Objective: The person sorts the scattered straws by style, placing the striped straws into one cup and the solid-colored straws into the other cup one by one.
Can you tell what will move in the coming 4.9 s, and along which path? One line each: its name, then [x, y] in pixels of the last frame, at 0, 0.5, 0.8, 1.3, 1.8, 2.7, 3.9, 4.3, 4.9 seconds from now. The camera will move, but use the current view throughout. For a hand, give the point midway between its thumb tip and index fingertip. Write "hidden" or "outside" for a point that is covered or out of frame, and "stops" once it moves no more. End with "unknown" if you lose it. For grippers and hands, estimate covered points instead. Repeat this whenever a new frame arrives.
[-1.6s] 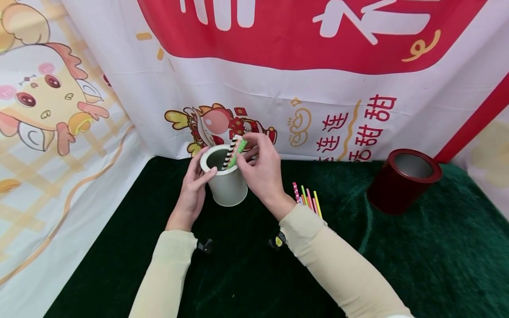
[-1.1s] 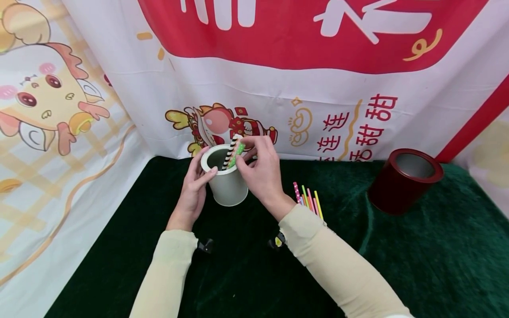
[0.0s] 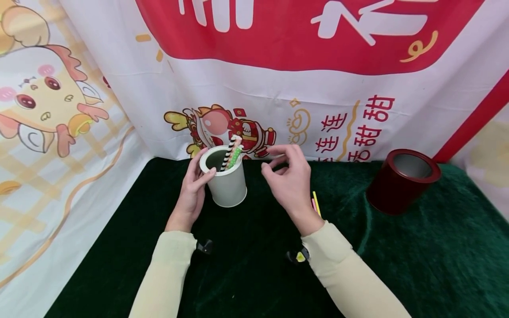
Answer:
pink polka-dot paper straw: [295, 192] [295, 192] [295, 192] [295, 192] [301, 219] [299, 221] [296, 198] [300, 182] [309, 168]
right hand: [262, 158] [292, 169] [297, 172] [292, 183] [292, 197] [290, 201] [293, 178] [302, 168] [313, 158]

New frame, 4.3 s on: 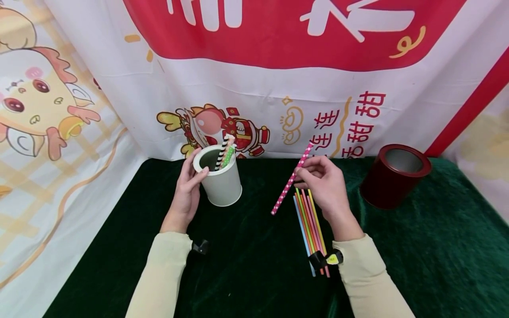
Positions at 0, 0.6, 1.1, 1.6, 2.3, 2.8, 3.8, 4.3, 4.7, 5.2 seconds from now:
pink polka-dot paper straw: [292, 179] [300, 165] [297, 166] [291, 154] [256, 139] [242, 146] [234, 150] [229, 152] stops
right hand: [295, 166] [305, 156] [305, 153] [299, 142] [264, 129] [247, 137] [230, 149] [226, 152] stops

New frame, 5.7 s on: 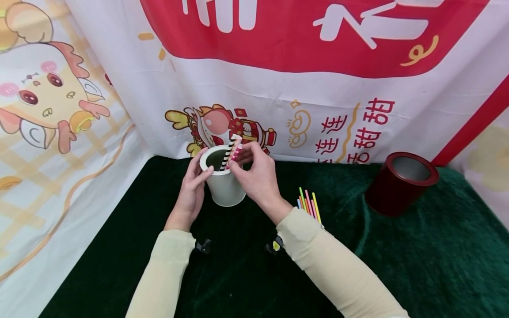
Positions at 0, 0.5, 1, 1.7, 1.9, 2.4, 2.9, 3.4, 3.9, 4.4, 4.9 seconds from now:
solid blue straw: [298, 203] [298, 203] [298, 203] [298, 203] [298, 203] [298, 203] [298, 203] [307, 240] [304, 238] [305, 221] [328, 185]
left hand: [206, 156] [206, 156] [205, 156] [203, 156] [196, 149] [268, 169] [298, 202] [297, 202] [296, 201] [296, 185] [302, 152]
right hand: [231, 155] [249, 154] [337, 146] [417, 160] [416, 163] [411, 165] stops

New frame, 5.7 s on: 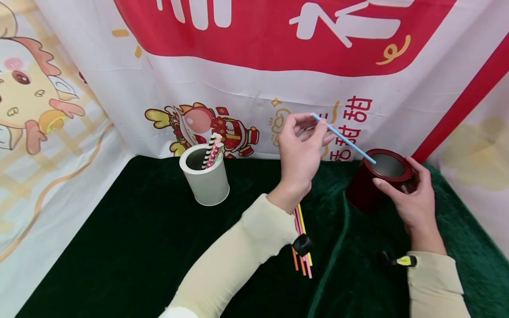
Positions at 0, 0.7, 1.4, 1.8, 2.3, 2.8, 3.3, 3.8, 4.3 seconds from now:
solid blue straw: [344, 139] [359, 144] [367, 152] [369, 155] stops
left hand: [317, 118] [339, 125] [357, 138] [364, 145] [366, 152] [367, 153] [367, 153] [360, 151] [346, 162]

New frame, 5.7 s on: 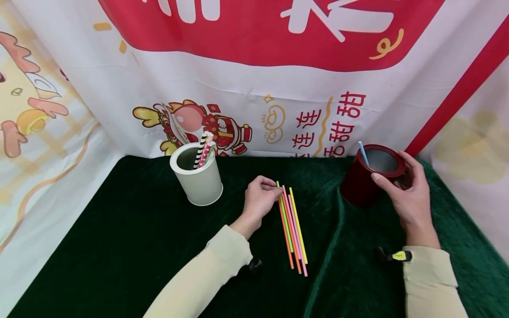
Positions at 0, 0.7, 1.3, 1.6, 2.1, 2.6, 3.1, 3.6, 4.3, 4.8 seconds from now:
solid orange straw: [285, 231] [285, 231] [287, 233] [286, 233] [283, 227] [282, 218] [280, 206] [283, 194] [286, 172] [294, 158]
left hand: [275, 186] [276, 191] [278, 192] [278, 193] [276, 188] [272, 179] [271, 167] [272, 156] [268, 135] [270, 126]

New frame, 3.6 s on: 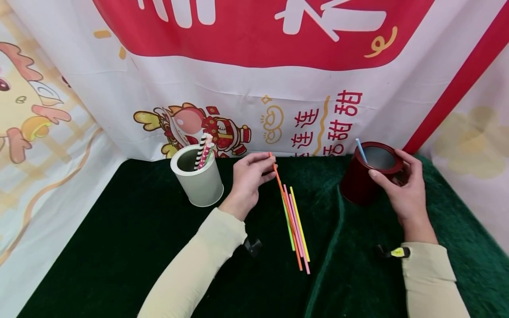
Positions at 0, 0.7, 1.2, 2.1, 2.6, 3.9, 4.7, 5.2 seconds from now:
solid orange straw: [282, 193] [283, 171] [291, 157] [313, 140] [325, 136] [350, 141] [355, 147] [357, 148]
left hand: [270, 156] [266, 135] [267, 126] [285, 117] [295, 114] [328, 123] [339, 132] [343, 134]

